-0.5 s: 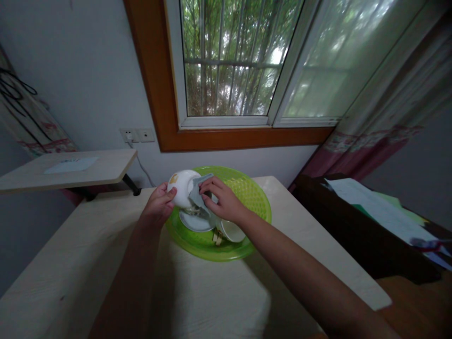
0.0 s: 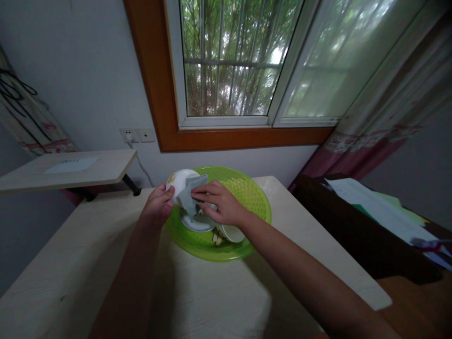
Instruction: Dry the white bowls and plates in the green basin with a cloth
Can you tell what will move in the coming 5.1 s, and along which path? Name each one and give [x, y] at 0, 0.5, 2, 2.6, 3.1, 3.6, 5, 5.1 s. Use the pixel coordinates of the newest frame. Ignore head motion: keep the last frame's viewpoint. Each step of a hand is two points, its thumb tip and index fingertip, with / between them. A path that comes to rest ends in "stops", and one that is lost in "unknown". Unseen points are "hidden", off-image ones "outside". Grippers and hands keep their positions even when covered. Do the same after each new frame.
gray cloth: [191, 195] [197, 196] [192, 203] [195, 198] [222, 172] [192, 188] [192, 208] [189, 209]
left hand: [177, 186]/[178, 181] [177, 186]/[176, 181] [180, 188]/[178, 184] [176, 185]/[175, 181] [175, 184]/[176, 181] [185, 193]/[181, 186] [177, 184]/[178, 180] [177, 185]/[179, 180]
right hand: [201, 205]/[190, 198] [201, 200]/[196, 197] [202, 205]/[194, 203] [203, 203]/[197, 197] [222, 182]/[222, 182] [202, 197]/[192, 188] [198, 211]/[195, 213] [197, 210]/[194, 212]

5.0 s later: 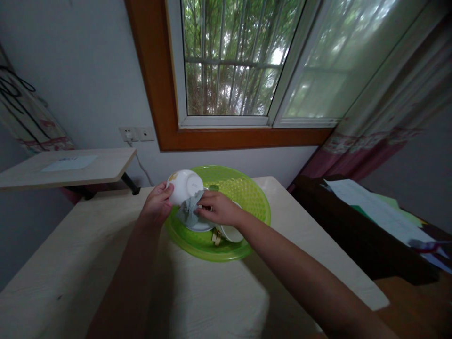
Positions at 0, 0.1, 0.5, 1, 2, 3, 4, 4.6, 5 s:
gray cloth: [191, 207] [189, 208] [202, 193] [202, 188] [202, 184] [204, 183] [202, 185] stops
right hand: [197, 211]/[194, 213] [196, 210]/[194, 212] [206, 197]/[204, 199] [204, 194]/[201, 188] [203, 197]/[196, 186] [205, 196]/[198, 187] [204, 196]/[196, 188] [205, 197]/[197, 192] [205, 197]/[197, 192]

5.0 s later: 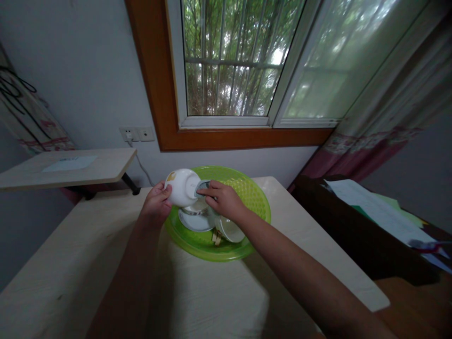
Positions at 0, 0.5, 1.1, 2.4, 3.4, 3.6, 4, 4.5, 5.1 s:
gray cloth: [203, 187] [202, 188] [202, 187] [204, 186] [203, 185] [201, 191] [202, 192] [196, 192] [197, 199]
right hand: [205, 197]/[197, 192] [204, 197]/[196, 193] [204, 198]/[197, 192] [206, 196]/[198, 189] [208, 195]/[197, 187] [206, 199]/[194, 194] [200, 197]/[194, 183] [196, 204]/[188, 191] [196, 206]/[190, 194]

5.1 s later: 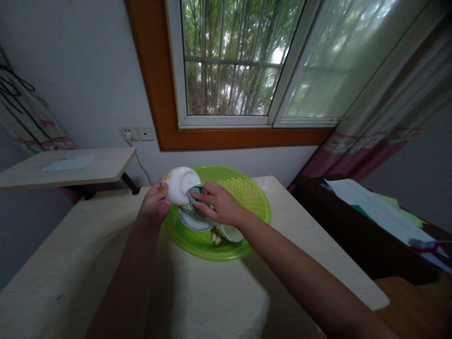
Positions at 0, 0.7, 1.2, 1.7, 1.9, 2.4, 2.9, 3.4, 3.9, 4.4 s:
gray cloth: [197, 199] [197, 201] [199, 198] [201, 192] [200, 187] [199, 198] [202, 191] [195, 192] [197, 198] [201, 190]
right hand: [196, 205]/[190, 194] [196, 207]/[191, 194] [197, 203]/[194, 190] [201, 197]/[197, 183] [200, 197]/[198, 181] [199, 203]/[193, 194] [200, 196]/[198, 179] [196, 206]/[189, 187] [198, 206]/[193, 192] [201, 196]/[198, 182]

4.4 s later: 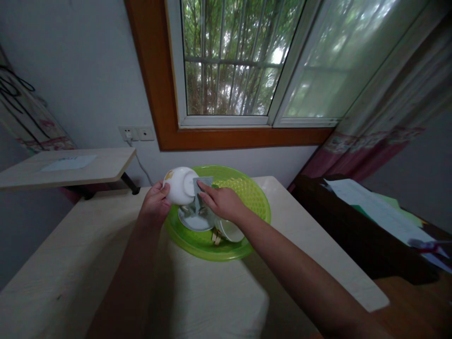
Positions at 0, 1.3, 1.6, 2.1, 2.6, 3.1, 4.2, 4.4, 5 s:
white bowl with yellow motif: [182, 186] [180, 185] [181, 185] [182, 186] [182, 186] [182, 184] [186, 190] [186, 191] [191, 194]
gray cloth: [201, 190] [193, 193] [201, 186] [201, 187] [200, 187] [194, 193] [193, 179] stops
left hand: [172, 182]/[173, 178] [169, 181]/[171, 178] [171, 183]/[173, 177] [173, 184]/[174, 179] [174, 184]/[174, 179] [172, 182]/[173, 180] [181, 190]/[180, 185] [182, 190]/[181, 186] [189, 196]/[186, 190]
right hand: [201, 196]/[198, 182] [196, 208]/[189, 191] [199, 197]/[197, 179] [198, 199]/[197, 178] [198, 198]/[197, 180] [195, 209]/[188, 184] [197, 204]/[189, 180] [195, 209]/[184, 184] [197, 204]/[187, 180]

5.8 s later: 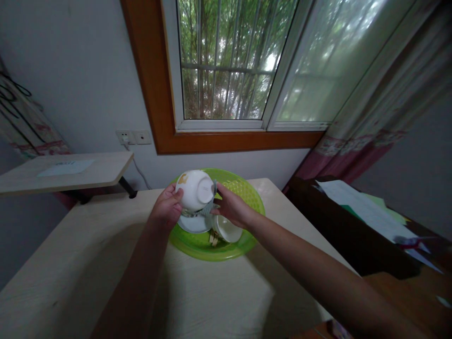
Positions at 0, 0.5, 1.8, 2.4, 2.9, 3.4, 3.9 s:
gray cloth: [212, 196] [216, 206] [200, 186] [199, 186] [208, 183] [209, 182] [205, 187]
left hand: [185, 188]/[185, 183] [190, 191]/[190, 179] [184, 187]/[191, 180] [185, 187]/[193, 180] [191, 190]/[185, 180] stops
right hand: [217, 183]/[206, 185] [210, 182]/[206, 183] [200, 214]/[192, 190] [202, 214]/[191, 197] [211, 195]/[204, 177] [214, 198]/[208, 179] [212, 206]/[203, 187]

